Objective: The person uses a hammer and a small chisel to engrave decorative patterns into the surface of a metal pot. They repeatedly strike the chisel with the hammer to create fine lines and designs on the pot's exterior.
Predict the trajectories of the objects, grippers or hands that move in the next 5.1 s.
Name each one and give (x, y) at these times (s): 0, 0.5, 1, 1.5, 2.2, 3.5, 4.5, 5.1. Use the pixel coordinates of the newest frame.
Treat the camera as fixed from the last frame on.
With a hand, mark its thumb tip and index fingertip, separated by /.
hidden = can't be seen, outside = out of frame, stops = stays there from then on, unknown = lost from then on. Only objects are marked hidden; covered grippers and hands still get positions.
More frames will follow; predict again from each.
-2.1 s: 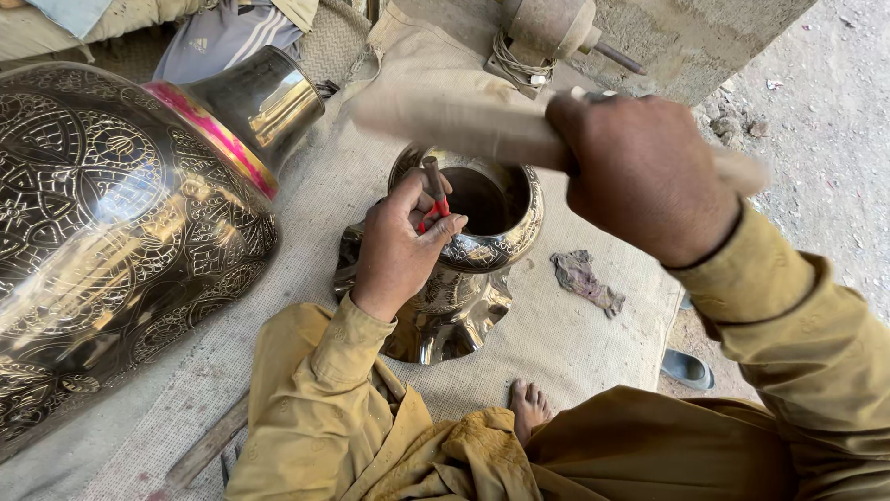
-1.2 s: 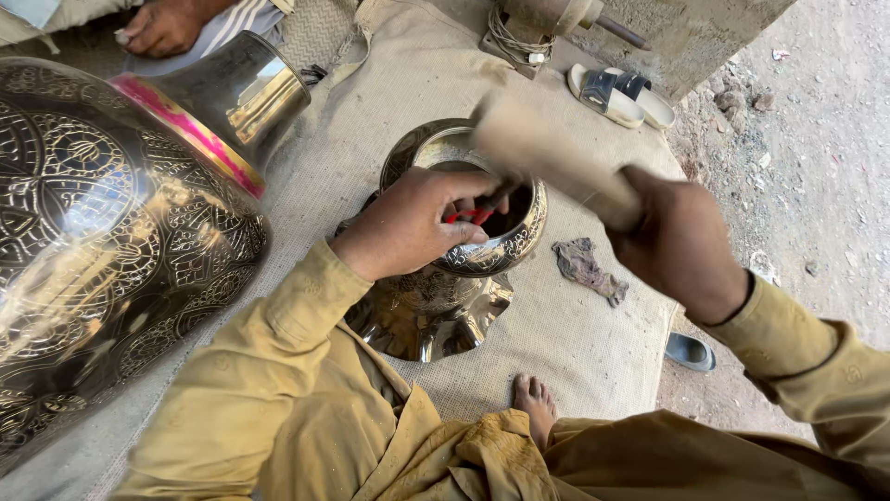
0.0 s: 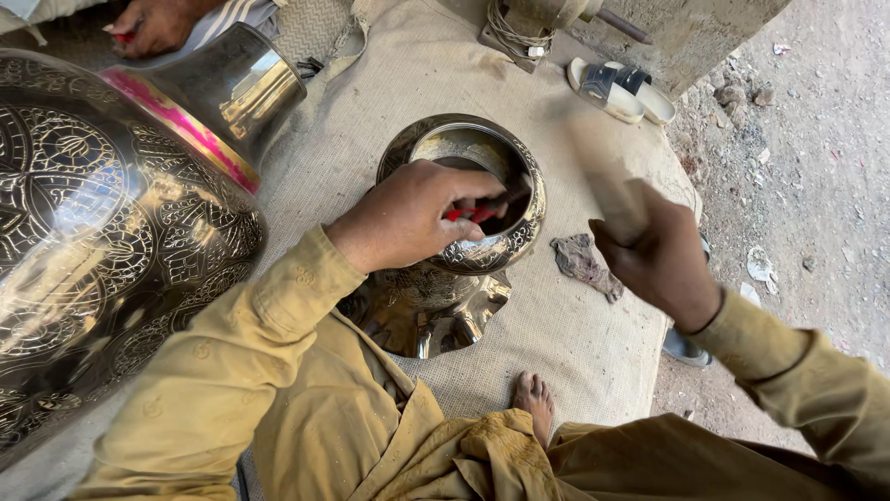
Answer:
wooden stick mallet: (615, 198) (539, 120) (526, 121) (577, 118) (613, 206) (622, 231) (559, 279) (559, 279)
small chisel with red grip: (481, 212) (419, 199) (406, 194) (415, 182) (485, 211) (284, 307) (344, 220) (356, 215)
left hand: (484, 238)/(499, 201) (450, 214)/(431, 197) (442, 202)/(412, 183) (446, 198)/(425, 174) (484, 241)/(509, 199) (308, 301)/(292, 291) (354, 205)/(358, 227) (366, 205)/(368, 224)
right hand: (594, 227)/(610, 208) (563, 141)/(555, 109) (502, 123)/(503, 90) (578, 116)/(555, 106) (591, 226)/(607, 218) (605, 258)/(624, 228) (595, 163)/(574, 154) (534, 197)/(534, 195)

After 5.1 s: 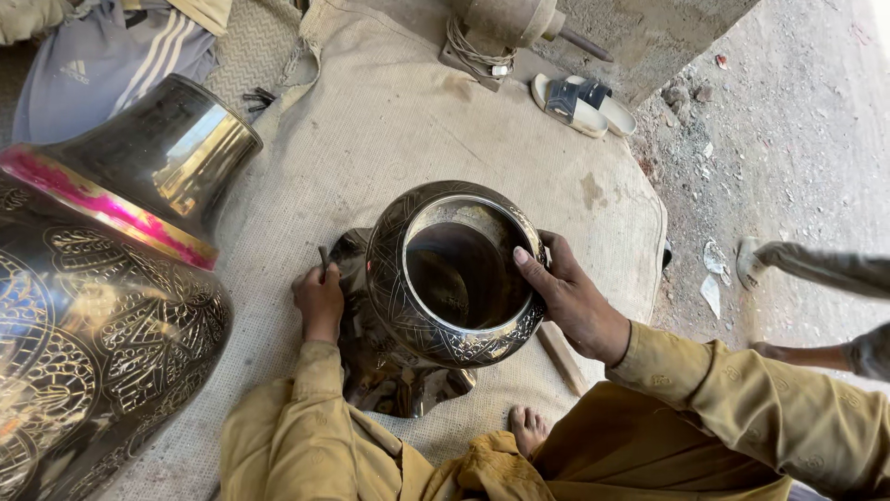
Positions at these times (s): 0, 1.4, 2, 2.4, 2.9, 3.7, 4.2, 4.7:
wooden stick mallet: (559, 355) (559, 355) (602, 360) (642, 363) (810, 281) (854, 343) (774, 379) (789, 415)
small chisel with red grip: (324, 264) (299, 301) (293, 359) (388, 296) (453, 244) (489, 262) (480, 278) (498, 297)
small engraved metal pot with fluted base: (438, 298) (417, 274) (429, 279) stops
left hand: (335, 253)/(338, 271) (316, 282)/(325, 290) (321, 344)/(295, 330) (420, 314)/(399, 284) (472, 268)/(458, 229) (494, 291)/(502, 249) (488, 301)/(497, 253) (498, 319)/(523, 280)
right hand: (524, 255)/(518, 242) (557, 217)/(543, 165) (515, 352)/(535, 318) (554, 338)/(562, 313) (668, 288)/(685, 242) (654, 336)/(668, 255) (634, 386)/(638, 313) (619, 413)/(669, 356)

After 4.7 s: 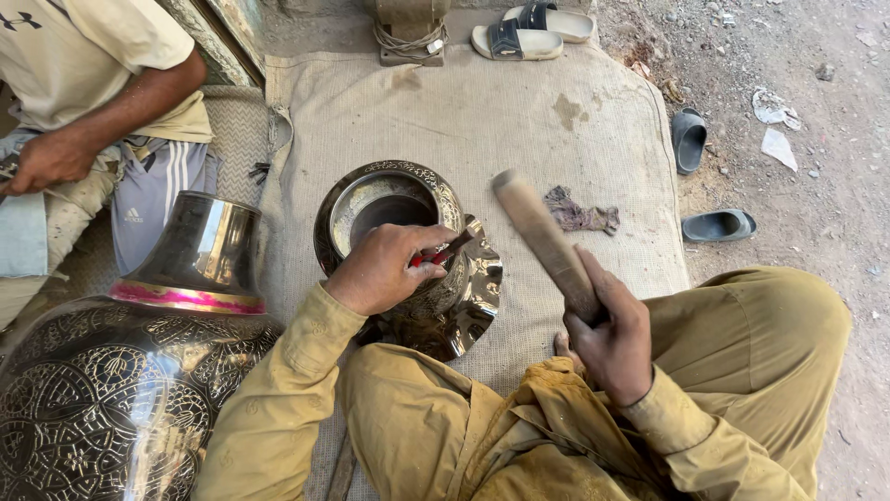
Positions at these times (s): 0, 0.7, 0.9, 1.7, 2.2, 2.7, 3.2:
wooden stick mallet: (563, 267) (548, 274) (558, 246) (478, 232) (540, 196) (547, 193) (519, 202)
small chisel with red grip: (439, 255) (436, 257) (415, 250) (375, 278) (406, 240) (419, 238) (384, 251)
left hand: (447, 271)/(455, 233) (442, 273)/(452, 237) (429, 261)/(421, 226) (400, 267)/(375, 263) (420, 259)/(412, 226) (431, 260)/(429, 225) (411, 255)/(387, 243)
right hand: (577, 309)/(587, 246) (567, 311)/(559, 253) (581, 268)/(550, 213) (494, 235)/(431, 203) (574, 234)/(540, 168) (576, 238)/(550, 172) (555, 229)/(517, 166)

